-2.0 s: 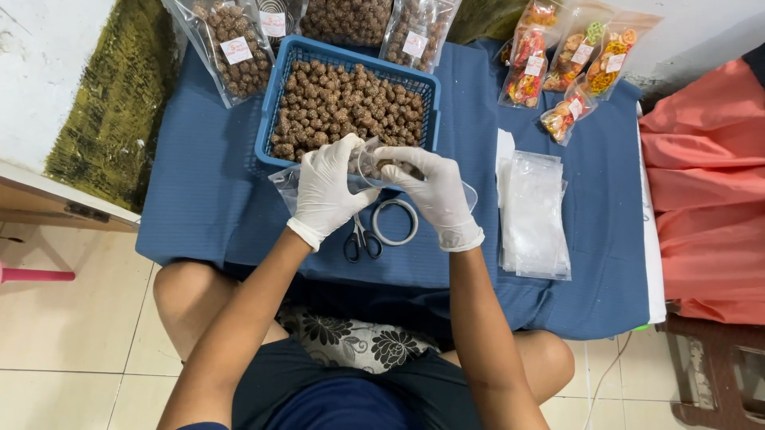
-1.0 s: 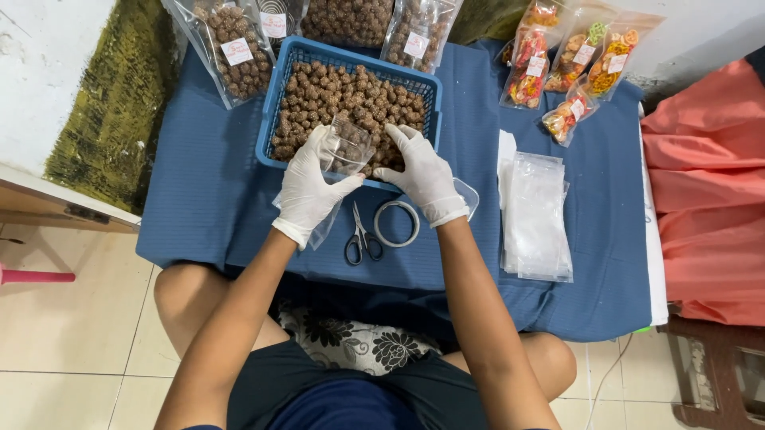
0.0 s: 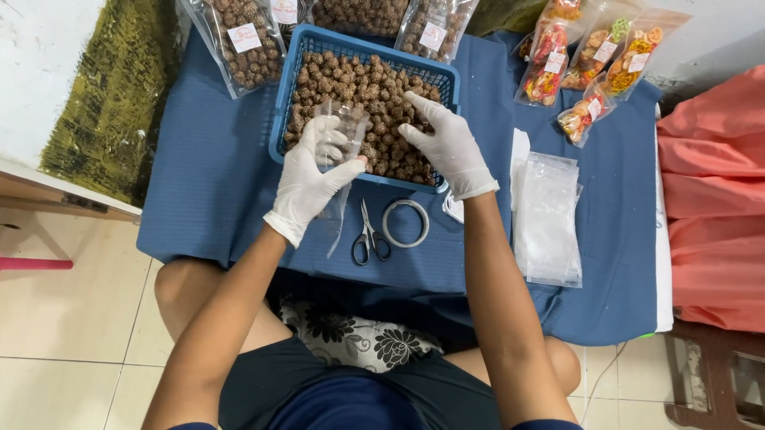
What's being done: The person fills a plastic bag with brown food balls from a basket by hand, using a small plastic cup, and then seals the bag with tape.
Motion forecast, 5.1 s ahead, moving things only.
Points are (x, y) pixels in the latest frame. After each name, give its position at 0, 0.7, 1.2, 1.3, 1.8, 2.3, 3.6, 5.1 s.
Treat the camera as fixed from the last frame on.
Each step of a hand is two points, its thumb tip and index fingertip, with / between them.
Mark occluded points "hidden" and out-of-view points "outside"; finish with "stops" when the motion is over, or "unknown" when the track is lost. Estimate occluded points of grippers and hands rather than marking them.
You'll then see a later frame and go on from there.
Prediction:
clear plastic zip bag: (337, 161) (321, 143) (327, 133) (326, 133) (329, 135) (328, 133) (328, 135) (373, 173)
left hand: (369, 163)/(337, 122) (351, 141)/(323, 114) (358, 127)/(334, 104) (355, 126)/(331, 104) (359, 129)/(333, 105) (351, 131)/(337, 111) (350, 131)/(337, 110) (399, 189)/(388, 129)
right hand: (399, 126)/(405, 92) (381, 134)/(389, 103) (411, 133)/(432, 112) (392, 138)/(418, 111) (394, 144)/(399, 104) (386, 102)/(375, 70) (433, 117)/(420, 97) (417, 134)/(419, 109)

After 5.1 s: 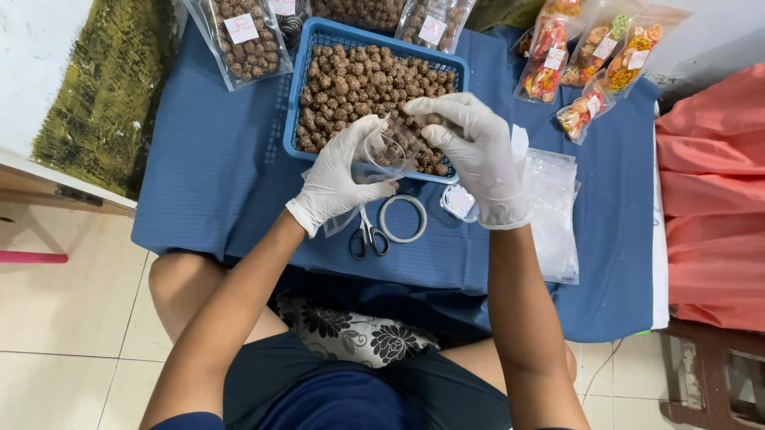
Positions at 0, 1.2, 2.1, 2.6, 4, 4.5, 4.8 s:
clear plastic zip bag: (371, 165) (358, 151) (357, 150) (355, 149) (350, 101) (346, 105) (339, 105)
left hand: (396, 181)/(386, 120) (377, 166)/(357, 109) (374, 167)/(363, 116) (375, 169)/(362, 118) (384, 104)/(409, 69) (375, 117)/(387, 75) (367, 119)/(375, 73)
right hand: (415, 125)/(416, 100) (406, 135)/(415, 110) (391, 123)/(381, 101) (430, 106)/(426, 88) (406, 134)/(407, 115) (407, 131)/(412, 113) (414, 116)/(424, 98)

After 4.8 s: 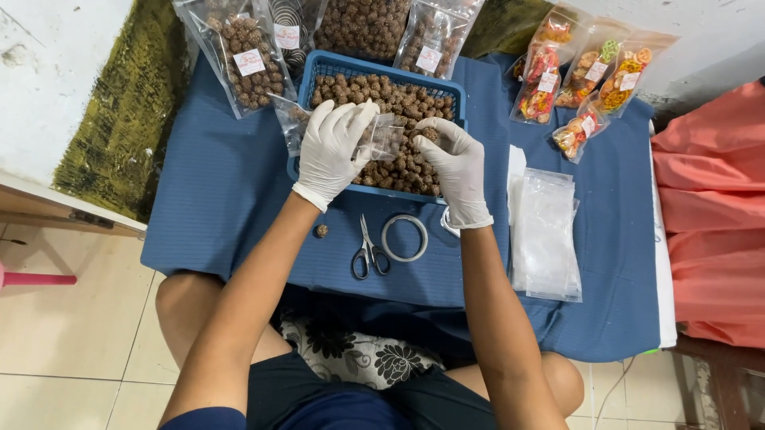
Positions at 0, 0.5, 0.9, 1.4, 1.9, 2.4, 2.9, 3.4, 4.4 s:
left hand: (367, 143)/(374, 100) (365, 140)/(366, 99) (364, 142)/(362, 101) (365, 142)/(361, 101) (364, 136)/(361, 99) (358, 137)/(362, 98) (358, 135)/(356, 97) (360, 131)/(353, 98) (360, 131)/(349, 93)
right hand: (411, 140)/(421, 123) (411, 156)/(417, 139) (397, 144)/(404, 122) (401, 127)/(396, 115) (399, 164)/(421, 120) (371, 171)/(389, 125) (401, 124)/(403, 120) (387, 135)/(379, 106) (373, 160)/(375, 128)

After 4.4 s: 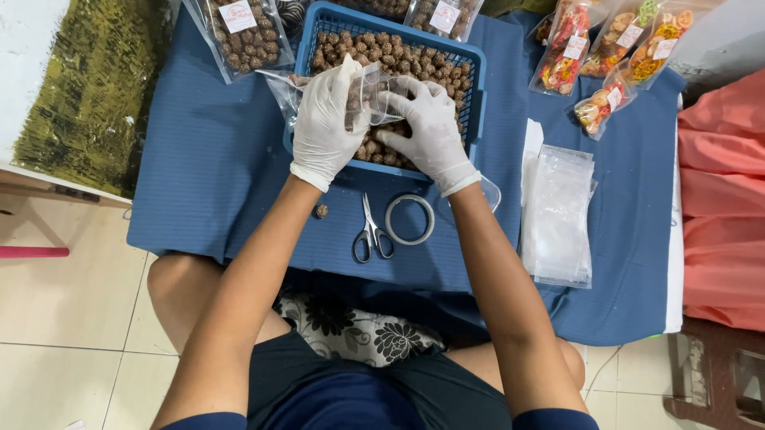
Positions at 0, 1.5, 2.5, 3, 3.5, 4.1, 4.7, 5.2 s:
left hand: (363, 102)/(352, 56) (362, 116)/(366, 61) (364, 112)/(367, 64) (364, 111)/(367, 64) (363, 112)/(367, 64) (365, 110)/(367, 64) (365, 110)/(366, 63) (366, 105)/(360, 61)
right hand: (377, 134)/(380, 97) (409, 98)/(421, 74) (440, 99)/(433, 83) (415, 146)/(429, 104) (407, 111)/(415, 96) (416, 115)/(419, 94) (444, 115)/(432, 96) (383, 128)/(382, 108)

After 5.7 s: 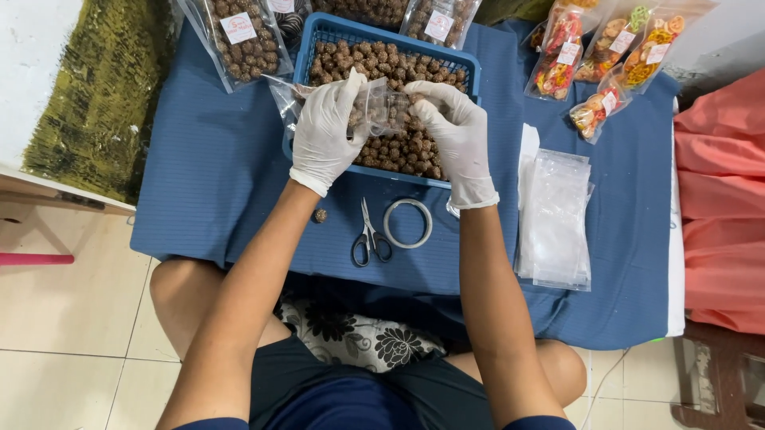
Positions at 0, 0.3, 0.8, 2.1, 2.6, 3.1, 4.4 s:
right hand: (414, 100)/(411, 90) (426, 92)/(423, 70) (390, 124)/(393, 113) (409, 127)/(413, 106) (390, 116)/(394, 95) (432, 95)/(434, 84) (434, 110)/(439, 87)

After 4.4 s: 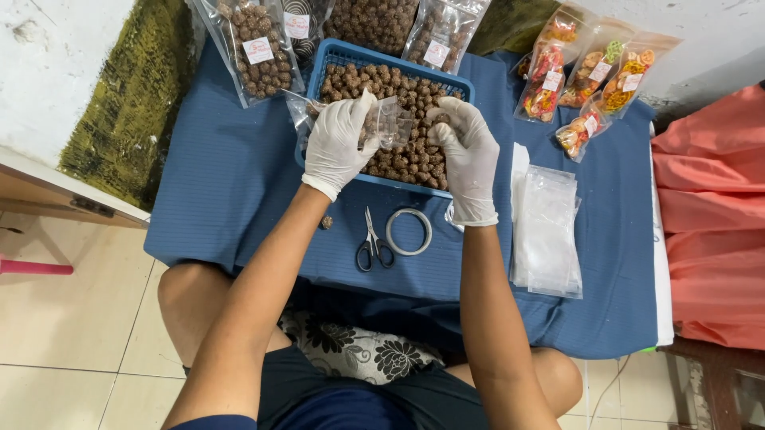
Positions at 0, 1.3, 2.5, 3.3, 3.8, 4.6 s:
right hand: (436, 123)/(440, 101) (454, 101)/(454, 83) (419, 103)/(414, 90) (421, 126)/(417, 113) (417, 119)/(413, 108) (426, 124)/(420, 106)

